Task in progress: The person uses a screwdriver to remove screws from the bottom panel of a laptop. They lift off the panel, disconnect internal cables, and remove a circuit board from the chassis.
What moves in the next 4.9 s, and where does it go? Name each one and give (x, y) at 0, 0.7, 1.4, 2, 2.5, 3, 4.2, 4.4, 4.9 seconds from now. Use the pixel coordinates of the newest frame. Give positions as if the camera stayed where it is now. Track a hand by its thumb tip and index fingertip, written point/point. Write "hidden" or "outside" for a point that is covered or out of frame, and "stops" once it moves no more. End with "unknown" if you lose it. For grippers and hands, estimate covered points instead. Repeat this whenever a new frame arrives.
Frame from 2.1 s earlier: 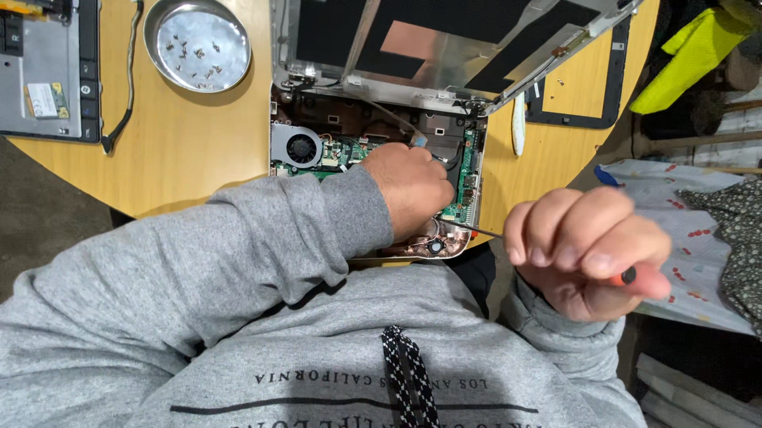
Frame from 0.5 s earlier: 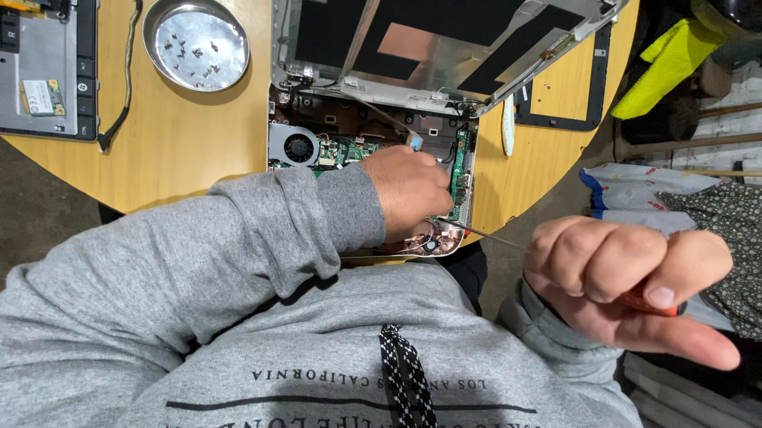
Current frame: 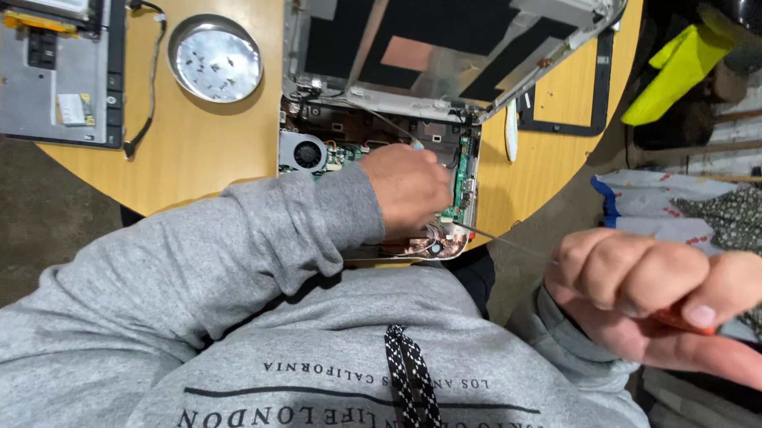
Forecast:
orange-handled screwdriver: (669, 317) (615, 296) (581, 266) (582, 248) (676, 236) (637, 178) (661, 116) (654, 97) (647, 101)
left hand: (437, 208)/(419, 214) (425, 223)/(429, 210) (368, 132)/(362, 135) (241, 22)/(231, 17) (426, 217)/(434, 194) (420, 218)/(420, 205) stops
right hand: (754, 378)/(687, 316) (701, 353)/(634, 295) (712, 355)/(676, 331) (666, 301)/(654, 303) (752, 257)/(701, 243) (716, 186)/(671, 179) (727, 101)/(674, 94) (728, 92)/(688, 83) (719, 97)/(679, 86)

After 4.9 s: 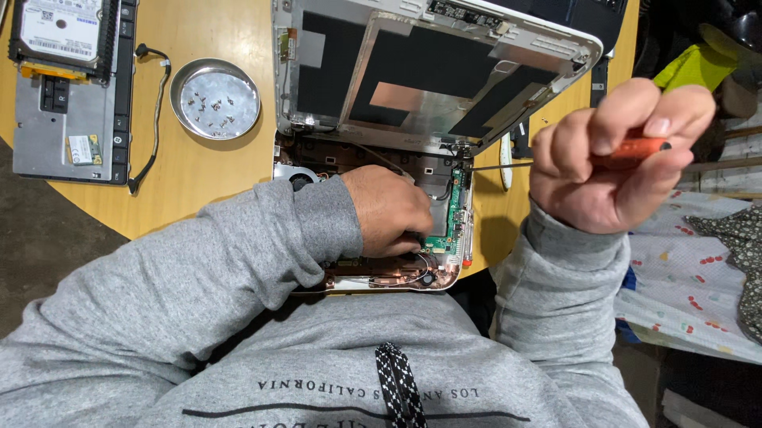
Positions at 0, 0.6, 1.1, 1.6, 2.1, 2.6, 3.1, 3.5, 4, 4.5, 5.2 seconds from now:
orange-handled screwdriver: (621, 152) (600, 143) (634, 153) (631, 148) (614, 170) (616, 168) (596, 151) (612, 148) (626, 164) (710, 234) (639, 208)
right hand: (687, 155)/(653, 138) (701, 130)/(646, 124) (704, 151)/(657, 139) (694, 150)/(647, 136) (698, 187)/(640, 158) (697, 176)/(644, 149) (699, 155)/(622, 133) (711, 145)/(634, 128) (716, 187)/(641, 126) outside/(733, 217) (733, 215)/(641, 198)

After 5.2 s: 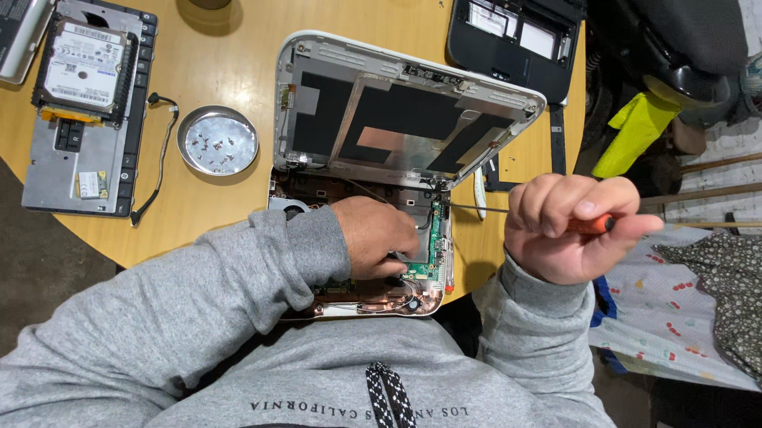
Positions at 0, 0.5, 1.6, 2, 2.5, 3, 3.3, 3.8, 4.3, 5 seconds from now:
orange-handled screwdriver: (583, 224) (521, 259) (570, 299) (606, 290) (527, 280) (483, 245) (478, 240) (465, 242) (464, 239) (467, 247)
L-shaped green circuit board: (436, 245) (436, 245) (436, 245) (436, 245) (436, 245) (435, 244) (437, 245) (382, 269) (203, 249) (176, 218)
left hand: (403, 269)/(411, 256) (421, 253)/(434, 223) (398, 222)/(400, 220) (213, 140)/(213, 124) (391, 301)/(400, 279) (419, 283)/(420, 272) (421, 282)/(420, 270) (352, 319)/(359, 309) (170, 295)/(172, 283) (194, 284)/(190, 263)
right hand: (654, 226)/(584, 215) (742, 324)/(644, 311) (698, 385)/(664, 373) (625, 335)/(610, 301) (525, 308)/(546, 318) (469, 276)/(477, 281) (465, 271)/(471, 271) (459, 268)/(460, 267) (464, 271)/(463, 264) (462, 270)/(476, 250)

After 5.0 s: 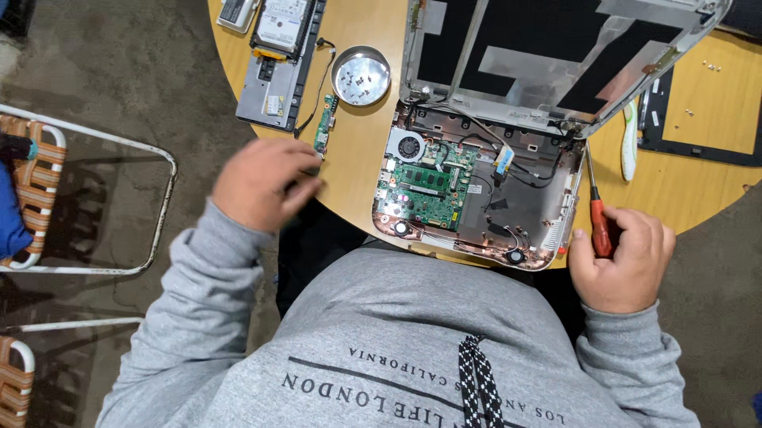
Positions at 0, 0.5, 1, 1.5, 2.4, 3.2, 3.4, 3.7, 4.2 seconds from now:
orange-handled screwdriver: (596, 208) (664, 215) (701, 255) (461, 163) (439, 153) (444, 148) (417, 146) (346, 132) (401, 87)
left hand: (323, 182)/(323, 166) (405, 220)/(408, 176) (392, 169)/(404, 120) (405, 174)/(403, 146) (386, 164)/(400, 148) (386, 164)/(400, 148) (389, 165)/(402, 147) (388, 164)/(402, 147) (398, 162)/(407, 145)
right hand: (584, 234)/(608, 213) (675, 230)/(703, 235) (738, 282)/outside (475, 178)/(497, 151) (461, 159)/(477, 132) (461, 152)/(480, 122) (449, 162)/(452, 130) (413, 105)/(411, 118) (397, 72)/(409, 85)

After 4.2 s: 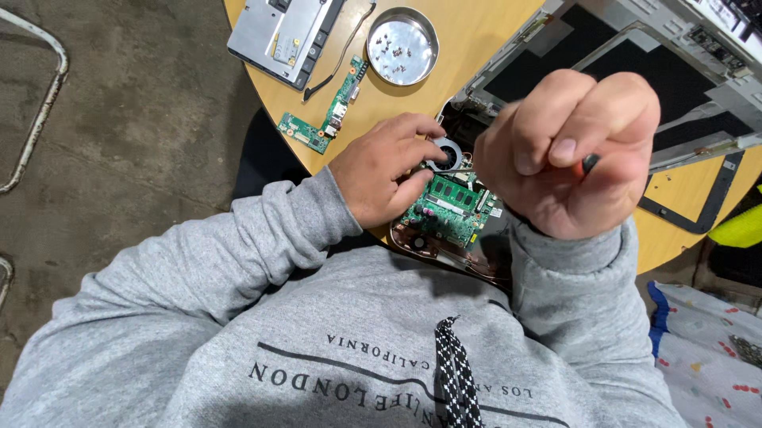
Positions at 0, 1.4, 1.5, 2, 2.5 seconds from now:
orange-handled screwdriver: (583, 166) (570, 199) (561, 196) (572, 185) (558, 187)
left hand: (427, 174)/(443, 159) (463, 185)/(466, 184) (460, 180)/(457, 185) (469, 181)/(463, 180) (469, 182)/(460, 178)
right hand: (622, 168)/(571, 154) (622, 191)/(513, 211) (617, 177)/(501, 216) (604, 232)/(543, 164) (597, 176)/(519, 189)

